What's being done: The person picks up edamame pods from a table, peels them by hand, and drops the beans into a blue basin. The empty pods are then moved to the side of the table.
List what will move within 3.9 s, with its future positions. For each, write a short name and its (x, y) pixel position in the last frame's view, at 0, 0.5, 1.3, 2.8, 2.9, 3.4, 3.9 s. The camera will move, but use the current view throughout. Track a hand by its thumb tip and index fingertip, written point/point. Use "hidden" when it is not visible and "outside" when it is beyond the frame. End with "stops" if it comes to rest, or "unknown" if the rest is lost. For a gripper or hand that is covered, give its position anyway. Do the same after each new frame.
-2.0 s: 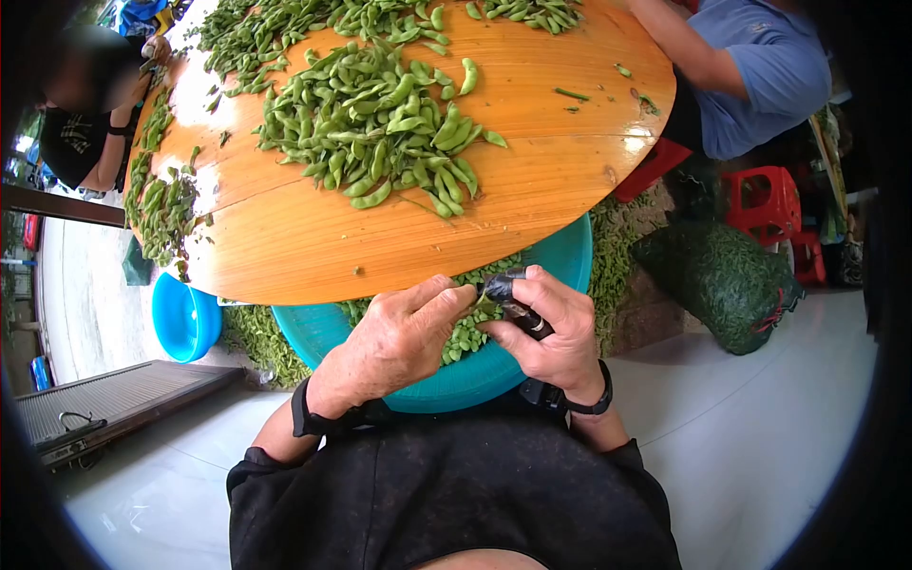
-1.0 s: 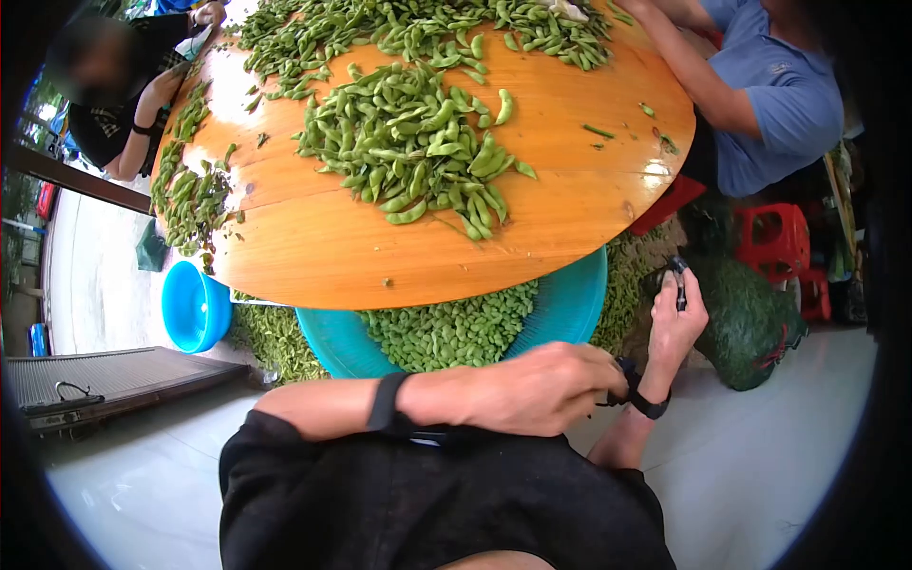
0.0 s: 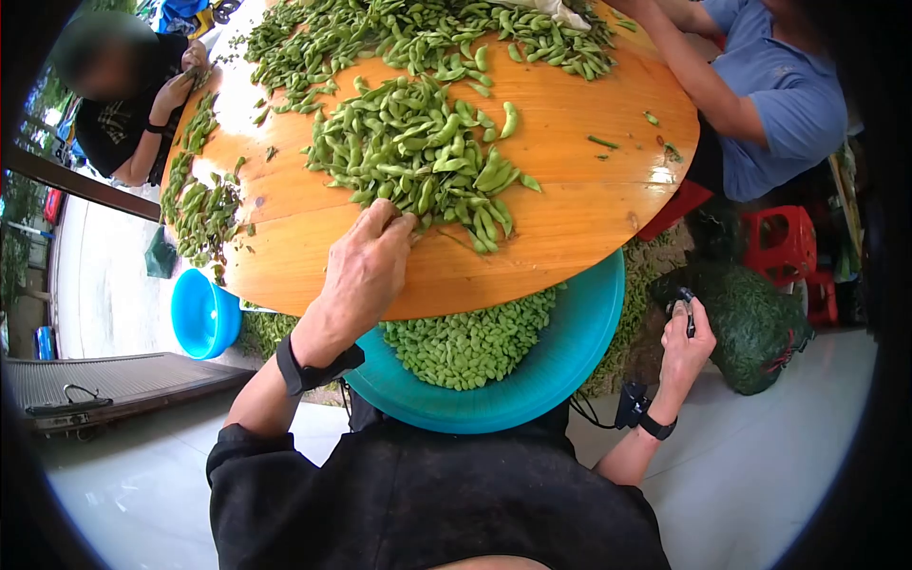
green edamame pod: (409, 232) (455, 275) (522, 324) (505, 327) (507, 326) (502, 320) (540, 321)
left hand: (406, 243)/(412, 223) (436, 277)/(437, 265) (508, 322)/(504, 327) (498, 319)/(495, 332) (495, 315)/(495, 334) (509, 322)/(507, 334) (504, 321)/(513, 319)
right hand: (678, 303)/(680, 292) (590, 322)/(587, 300) (539, 339)/(533, 320) (519, 331)/(518, 317) (522, 331)/(512, 317) (522, 331)/(523, 316) (565, 318)/(547, 312)

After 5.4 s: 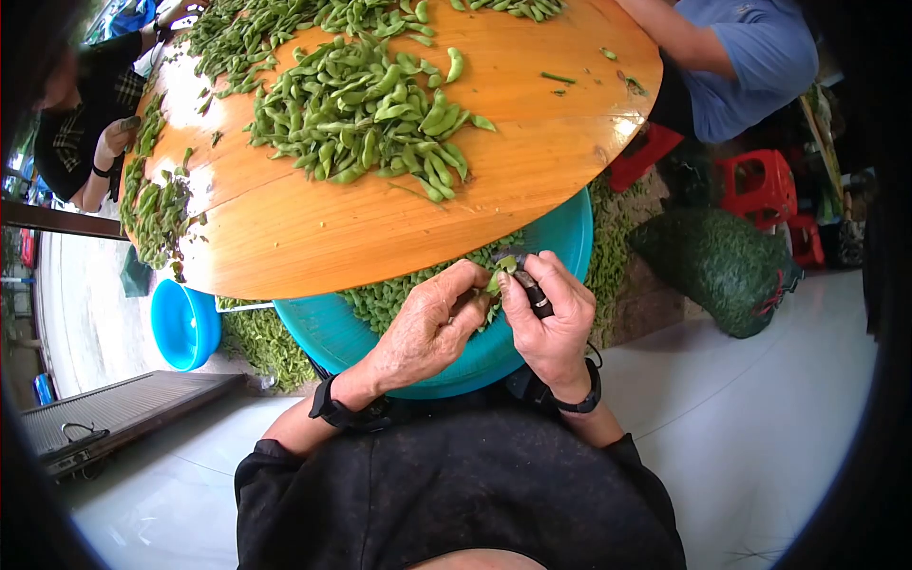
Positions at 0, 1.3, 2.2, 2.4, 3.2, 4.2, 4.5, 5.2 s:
green edamame pod: hidden (442, 186) (494, 274) (491, 275) (653, 220) hidden hidden hidden
green edamame pod: hidden hidden hidden hidden hidden (491, 161) (491, 161) (516, 226)
left hand: (471, 304)/(488, 297) (431, 204)/(430, 196) (480, 271)/(475, 275) (479, 274)/(476, 284) (438, 235)/(453, 217) (428, 161)/(431, 152) (470, 190)/(476, 168) (495, 249)/(492, 240)
right hand: (503, 279)/(516, 262) (540, 241)/(534, 213) (509, 279)/(491, 261) (510, 281)/(508, 257) (667, 251)/(670, 228) (560, 237)/(557, 216) (544, 233)/(538, 207) (526, 232)/(516, 222)

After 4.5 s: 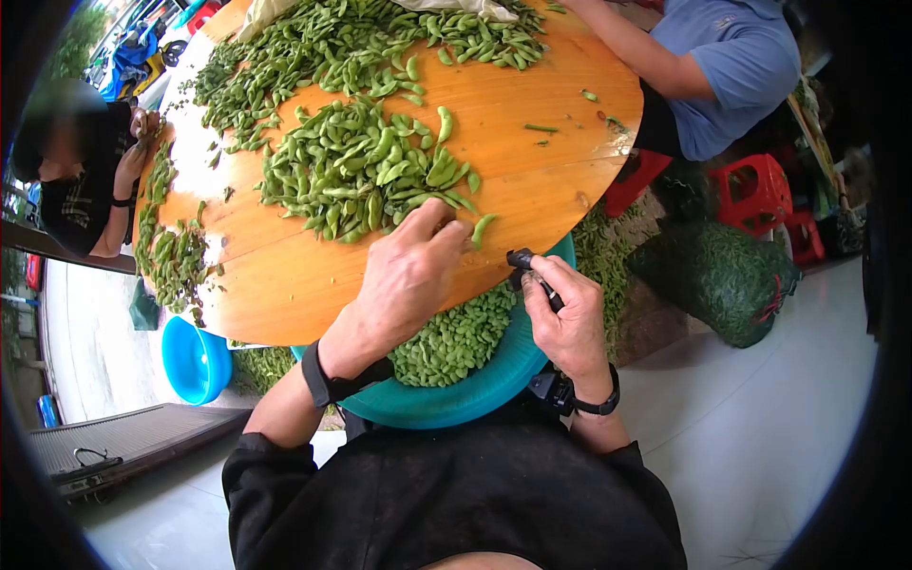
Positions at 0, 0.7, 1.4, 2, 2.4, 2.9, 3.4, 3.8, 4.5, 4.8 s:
green edamame pod: (480, 228) (500, 283) (487, 330) (490, 316) (494, 333) (487, 302) (479, 296) (473, 307) (478, 304) (481, 321)
left hand: (461, 248)/(466, 228) (485, 300)/(482, 291) (482, 339)/(481, 352) (481, 329)/(477, 335) (483, 341)/(494, 352) (469, 317)/(471, 329) (466, 310)/(460, 323) (461, 316)/(463, 335) (471, 322)/(471, 307) (485, 339)/(476, 328)
right hand: (528, 282)/(523, 259) (510, 285)/(503, 275) (509, 333)/(490, 323) (510, 320)/(493, 303) (515, 326)/(494, 321) (500, 324)/(478, 306) (490, 322)/(470, 306) (489, 325)/(479, 310) (496, 332)/(491, 317) (489, 322)/(484, 301)

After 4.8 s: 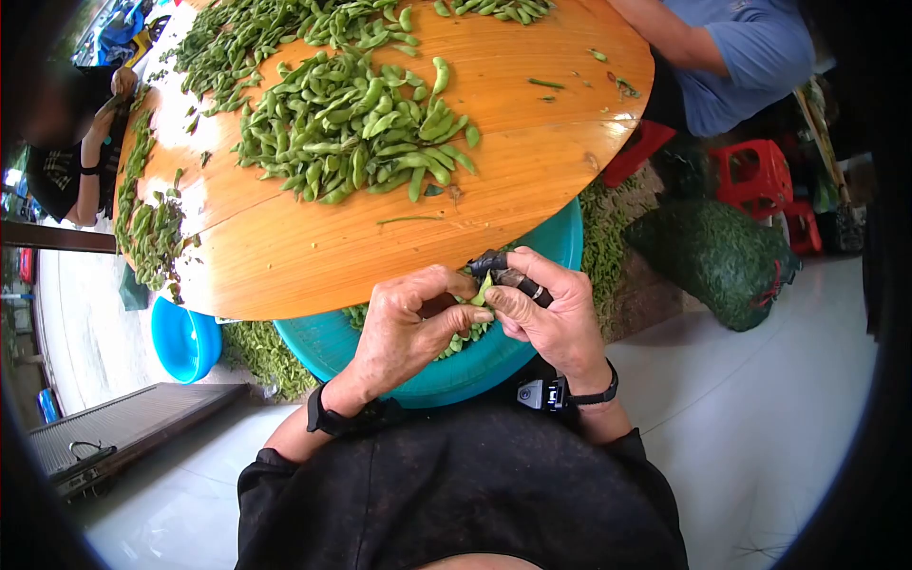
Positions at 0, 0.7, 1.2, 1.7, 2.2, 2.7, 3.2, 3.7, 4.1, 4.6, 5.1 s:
green edamame pod: (482, 292) (474, 301) (476, 317) (469, 310) (470, 311) hidden hidden hidden hidden hidden hidden
green edamame pod: hidden hidden hidden hidden hidden hidden hidden hidden hidden (470, 257) (474, 278)
left hand: (484, 312)/(474, 300) (473, 304)/(467, 327) (467, 308)/(470, 330) (459, 311)/(467, 302) (464, 318)/(471, 302) (519, 380)/(515, 314) (471, 405)/(497, 365) (413, 224)/(410, 208) (402, 197)/(396, 186) (457, 264)/(459, 276) (455, 280)/(458, 292)
right hand: (491, 294)/(484, 269) (480, 291)/(476, 270) (480, 301)/(473, 264) (480, 295)/(479, 267) (481, 298)/(480, 273) (641, 236)/(650, 219) (631, 248)/(632, 234) (572, 256)/(575, 241) (557, 271)/(557, 249) (487, 274)/(468, 249) (490, 285)/(473, 266)

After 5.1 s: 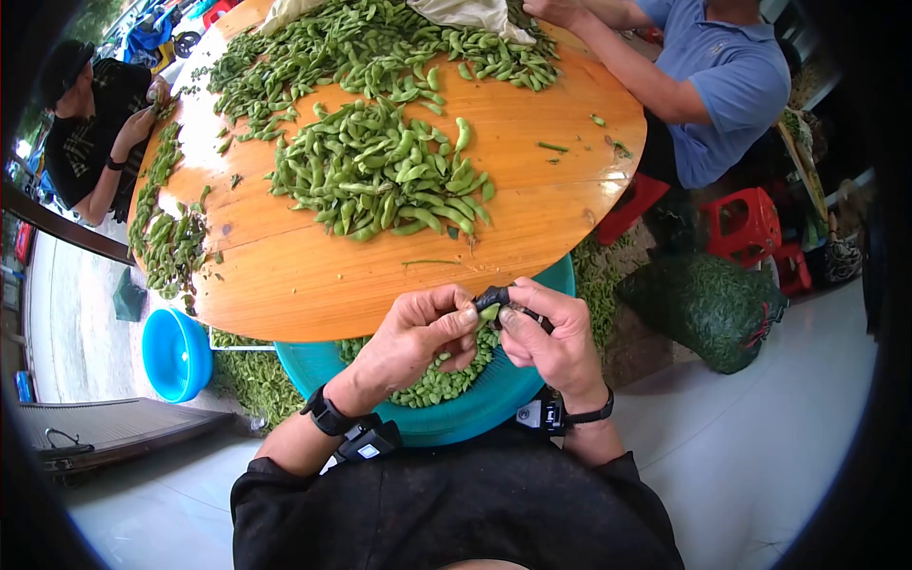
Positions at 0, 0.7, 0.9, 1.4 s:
right hand: (504, 317)/(490, 301) (494, 318)/(495, 300) (502, 317)/(493, 309) (523, 315)/(510, 299)

